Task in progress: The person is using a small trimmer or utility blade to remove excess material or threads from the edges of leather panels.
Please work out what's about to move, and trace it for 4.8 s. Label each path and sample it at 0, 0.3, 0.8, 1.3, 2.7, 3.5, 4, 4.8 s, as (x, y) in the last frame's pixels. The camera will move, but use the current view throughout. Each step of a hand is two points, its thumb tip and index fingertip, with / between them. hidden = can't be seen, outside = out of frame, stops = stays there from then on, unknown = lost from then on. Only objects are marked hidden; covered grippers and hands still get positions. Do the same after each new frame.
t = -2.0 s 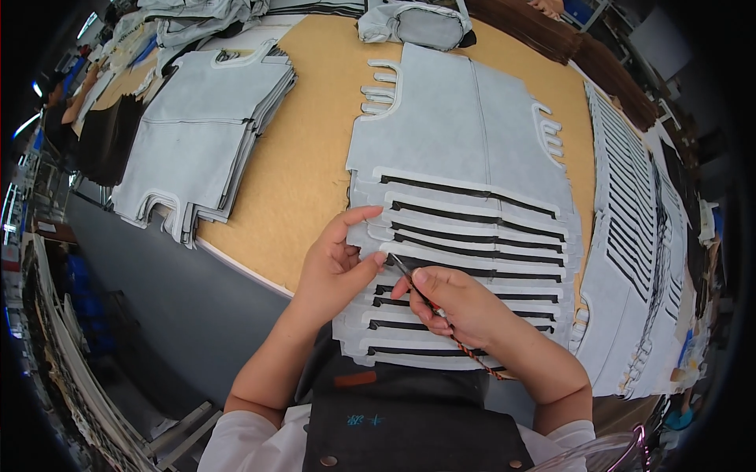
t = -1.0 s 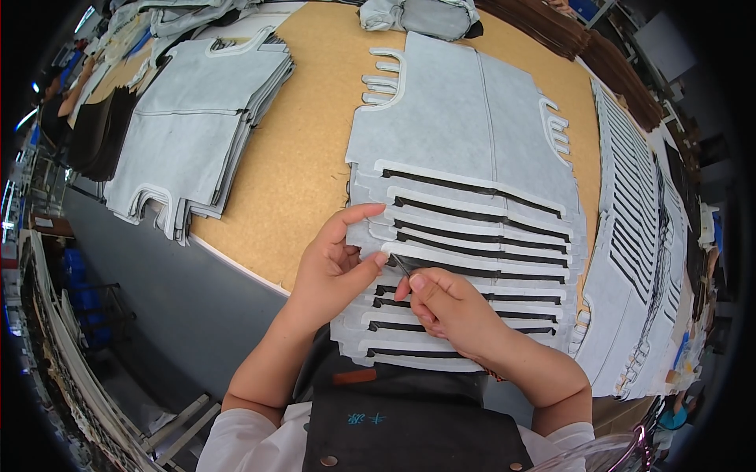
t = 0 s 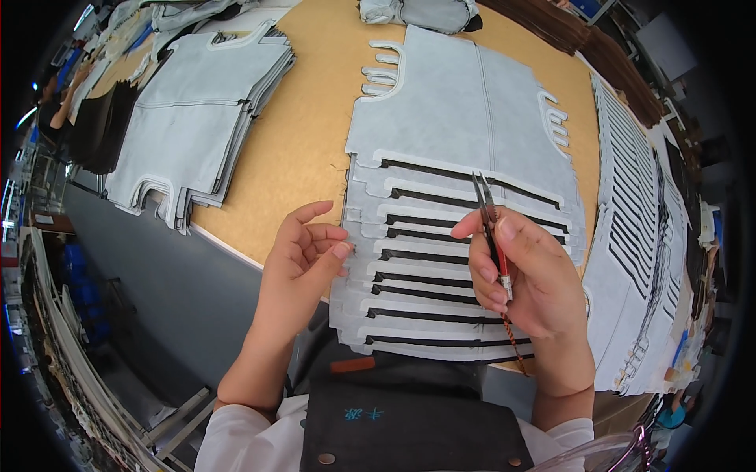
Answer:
red-handled thread snips with braided cord: (494, 240) (443, 270) (431, 264) (423, 255) (417, 253) (417, 261) (441, 247) (420, 240)
left hand: (344, 251)/(332, 207) (380, 233)/(369, 189) (388, 224)/(383, 176) (388, 226)/(385, 178) (387, 225)/(384, 179) (376, 230)/(370, 188) (380, 215)/(370, 174) (387, 218)/(388, 173)
right hand: (503, 216)/(462, 239) (432, 250)/(417, 273) (424, 248)/(409, 273) (418, 248)/(409, 273) (413, 252)/(410, 272) (413, 257)/(406, 278) (436, 229)/(416, 253) (416, 233)/(404, 255)

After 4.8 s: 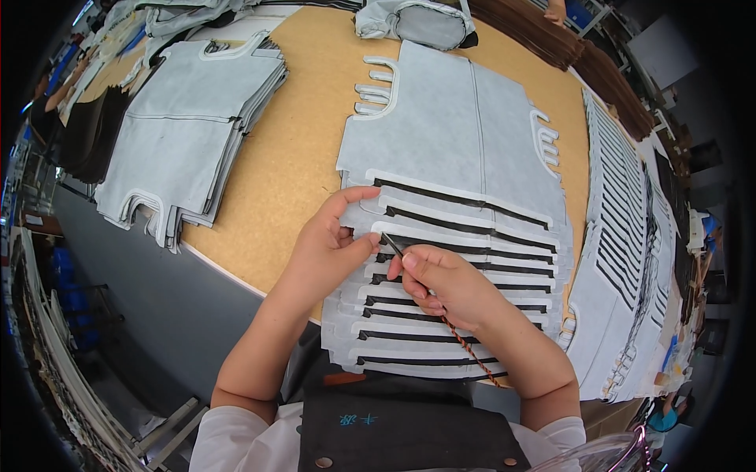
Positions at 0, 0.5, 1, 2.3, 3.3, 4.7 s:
red-handled thread snips with braided cord: (410, 263) (407, 263) (407, 263) (419, 242) (413, 232) (411, 234)
right hand: (405, 257)/(393, 278) (402, 259)/(395, 279) (401, 257)/(395, 278) (412, 228)/(399, 254) (410, 231)/(399, 251) (404, 230)/(402, 250)

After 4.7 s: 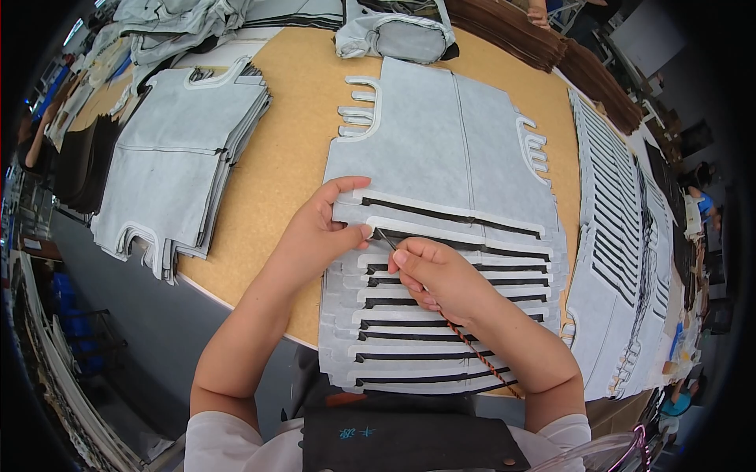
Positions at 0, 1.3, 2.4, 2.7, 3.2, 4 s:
red-handled thread snips with braided cord: (402, 256) (413, 263) (395, 232) (394, 225) (393, 224) (387, 222)
left hand: (371, 234)/(369, 188) (338, 229)/(326, 197) (361, 201)/(357, 170) (362, 199)/(358, 167) stops
right hand: (395, 253)/(393, 273) (399, 242)/(384, 259) (390, 217)/(379, 245) (389, 215)/(380, 242) (385, 217)/(381, 240) (380, 216)/(378, 239)

